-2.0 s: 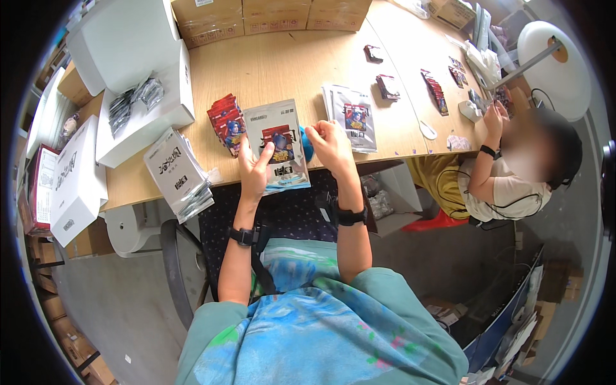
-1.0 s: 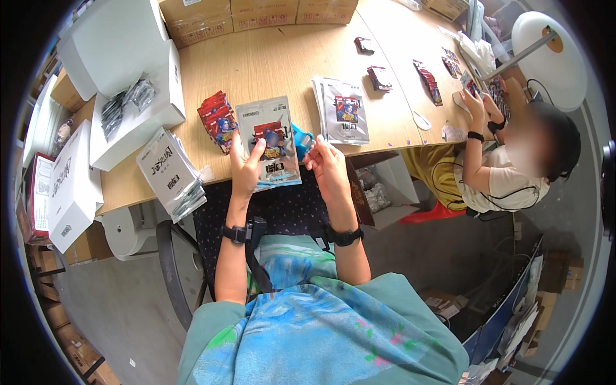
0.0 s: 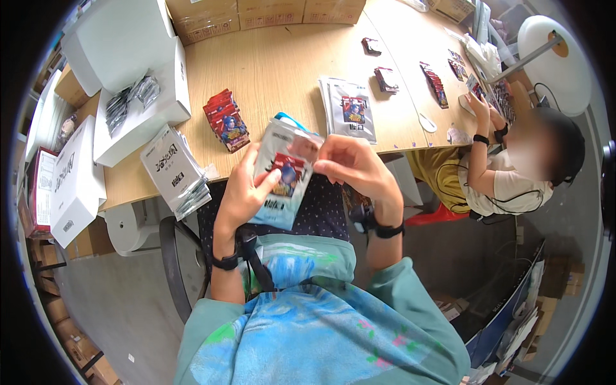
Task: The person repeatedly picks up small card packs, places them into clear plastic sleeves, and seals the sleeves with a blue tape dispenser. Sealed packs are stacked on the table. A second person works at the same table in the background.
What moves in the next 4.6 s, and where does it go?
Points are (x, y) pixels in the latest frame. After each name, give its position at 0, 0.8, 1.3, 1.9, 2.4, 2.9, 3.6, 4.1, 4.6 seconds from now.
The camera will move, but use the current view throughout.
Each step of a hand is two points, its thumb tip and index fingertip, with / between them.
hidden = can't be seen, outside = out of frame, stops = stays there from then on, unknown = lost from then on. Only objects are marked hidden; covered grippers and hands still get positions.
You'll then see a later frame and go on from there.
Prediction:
silver foil pouch with red card pack: (285, 174) (284, 196) (289, 203) (290, 194) (287, 144) (353, 112) stops
small red card pack: hidden (235, 134) (235, 134) (235, 134) (235, 134) (235, 134) (234, 132) (234, 135) (254, 156)
left hand: (277, 170)/(273, 146) (285, 189)/(285, 156) (284, 201)/(287, 170) (284, 193)/(284, 160) (251, 158)/(247, 134) (217, 143)/(205, 131) (227, 134)/(209, 126) (229, 137)/(215, 122) (240, 151)/(261, 151)
right hand: (315, 166)/(322, 166) (298, 182)/(306, 164) (301, 193)/(311, 173) (301, 148)/(298, 164) (315, 163)/(312, 164) (370, 123)/(382, 116) (322, 144)/(322, 137) (294, 162)/(295, 153) (262, 160)/(260, 136)

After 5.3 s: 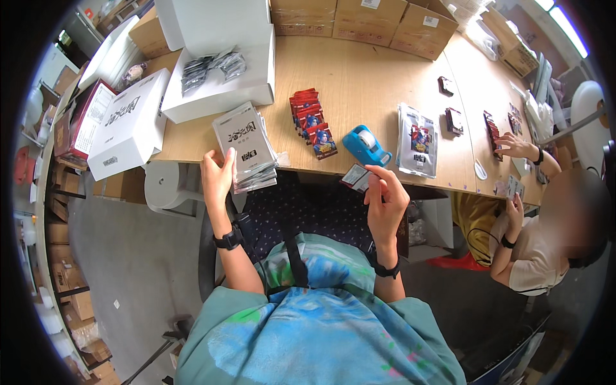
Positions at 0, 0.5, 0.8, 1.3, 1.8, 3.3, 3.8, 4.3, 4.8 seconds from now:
small red card pack: (357, 178) (357, 180) (362, 175) (336, 176) (350, 141) stops
silver foil pouch: (243, 140) (221, 146) (314, 181) (331, 181) (343, 142) stops
left hand: (227, 149)/(209, 151) (209, 155)/(200, 147) (288, 178)/(296, 150) (324, 177)/(321, 154) (339, 138)/(338, 115) (344, 142)/(345, 121) (344, 142)/(344, 122) (343, 142)/(344, 122) (342, 141)/(337, 118)
right hand: (370, 177)/(367, 170) (369, 180)/(368, 175) (378, 184)/(379, 179) (341, 208)/(340, 197) (375, 147)/(383, 151) (394, 154)/(385, 162) (390, 161)/(382, 169) (384, 162)/(378, 171) (393, 166)/(387, 173)

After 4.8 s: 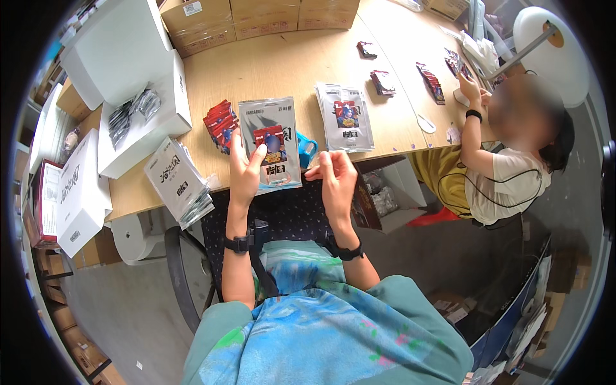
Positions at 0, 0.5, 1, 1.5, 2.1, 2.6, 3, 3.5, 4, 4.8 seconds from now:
small red card pack: (269, 144) (274, 144) (276, 147) (286, 149) (263, 147) (249, 144) (266, 149) stops
silver foil pouch: (270, 144) (268, 135) (274, 135) (288, 136) (254, 135) (250, 144) (266, 150) stops
left hand: (262, 145)/(252, 124) (267, 150)/(245, 125) (267, 156)/(246, 128) (278, 161)/(259, 132) (256, 159)/(227, 135) (241, 144)/(228, 123) (258, 148)/(253, 128) stops
right hand: (322, 152)/(319, 161) (293, 166)/(288, 167) (286, 163)/(284, 167) (286, 158)/(287, 172) (276, 166)/(297, 177) (305, 143)/(315, 145) (299, 136)/(311, 137) (311, 140)/(309, 151) (317, 150)/(313, 162) (312, 152)/(311, 161)

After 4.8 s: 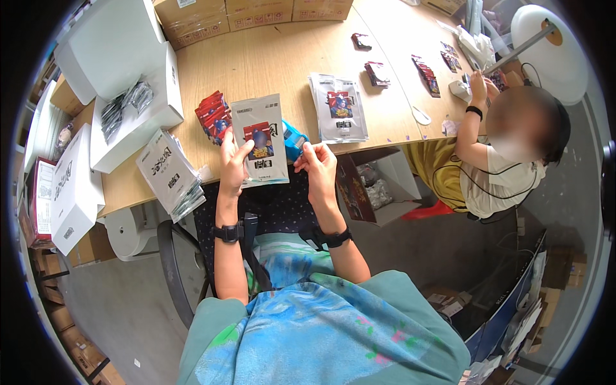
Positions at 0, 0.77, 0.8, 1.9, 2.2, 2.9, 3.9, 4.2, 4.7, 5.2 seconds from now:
small red card pack: (258, 141) (257, 152) (260, 158) (278, 187) (284, 187) (263, 149) hidden hidden (338, 100) (338, 100)
silver foil pouch: (260, 141) (255, 151) (258, 156) (274, 185) (280, 184) (261, 146) (341, 105) stops
left hand: (251, 141)/(247, 120) (251, 151)/(243, 124) (253, 155)/(247, 127) (274, 185)/(274, 152) (279, 187)/(279, 152) (251, 151)/(235, 123) unknown
right hand: (306, 142)/(304, 151) (323, 138)/(326, 146) (318, 142)/(323, 148) (290, 170)/(300, 132) (288, 182)/(292, 156) (298, 166)/(298, 144) (306, 106)/(347, 70) (306, 100)/(339, 65) (311, 117)/(338, 84) (235, 166)/(241, 136)

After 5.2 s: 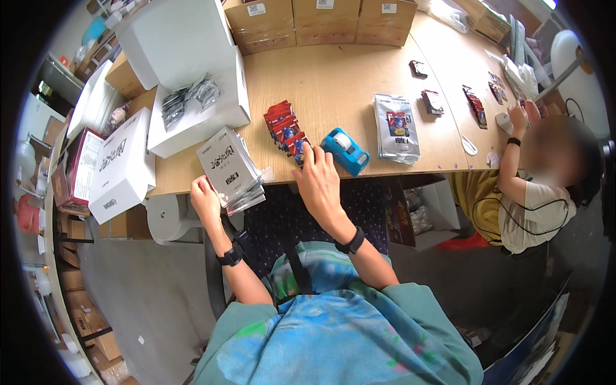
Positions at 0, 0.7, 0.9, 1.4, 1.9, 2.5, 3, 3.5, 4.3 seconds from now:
small red card pack: (301, 150) (312, 157) (307, 163) (306, 188) (341, 168) (327, 176) (309, 166) (324, 155) (326, 159)
silver foil pouch: (226, 166) (205, 172) (258, 171) (318, 183) (331, 188) (320, 183) (306, 169) (322, 157) (324, 160)
left hand: (202, 174)/(204, 179) (189, 184)/(182, 177) (237, 172)/(244, 162) (294, 171)/(309, 172) (304, 165)/(309, 158) (301, 166)/(308, 162) (302, 163)/(298, 151) (319, 151)/(313, 133) (320, 157)/(316, 145)
right hand: (297, 173)/(307, 145) (312, 175)/(328, 147) (311, 186)/(327, 156) (324, 212)/(322, 183) (353, 171)/(353, 162) (335, 195)/(331, 187) (368, 161)/(374, 156) (353, 147)/(362, 151) (370, 156)/(366, 164)

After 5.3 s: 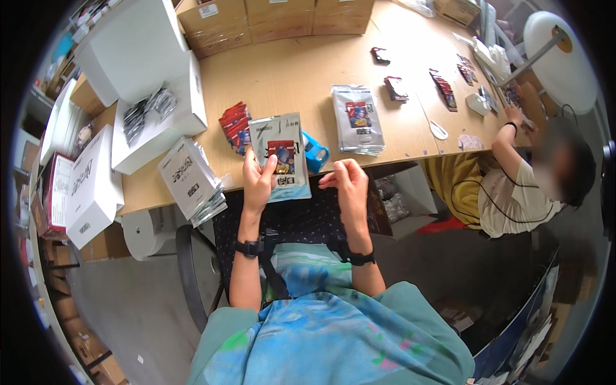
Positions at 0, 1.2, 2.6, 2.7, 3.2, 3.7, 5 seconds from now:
small red card pack: (281, 158) (277, 162) (252, 170) (246, 166) (276, 155) (282, 157) (276, 164)
silver foil pouch: (280, 159) (275, 153) (248, 165) (242, 163) (278, 157) (285, 159) (279, 166)
left hand: (272, 157)/(267, 146) (273, 173)/(260, 163) (243, 178)/(224, 165) (239, 173)/(225, 159) (268, 154)/(264, 138) (273, 155)/(271, 142) (270, 163)/(266, 144)
right hand: (335, 162)/(330, 170) (286, 178)/(287, 180) (271, 194)/(297, 194) (286, 184)/(305, 189) (309, 143)/(321, 142) (323, 140)/(320, 153) (334, 163)/(337, 170)

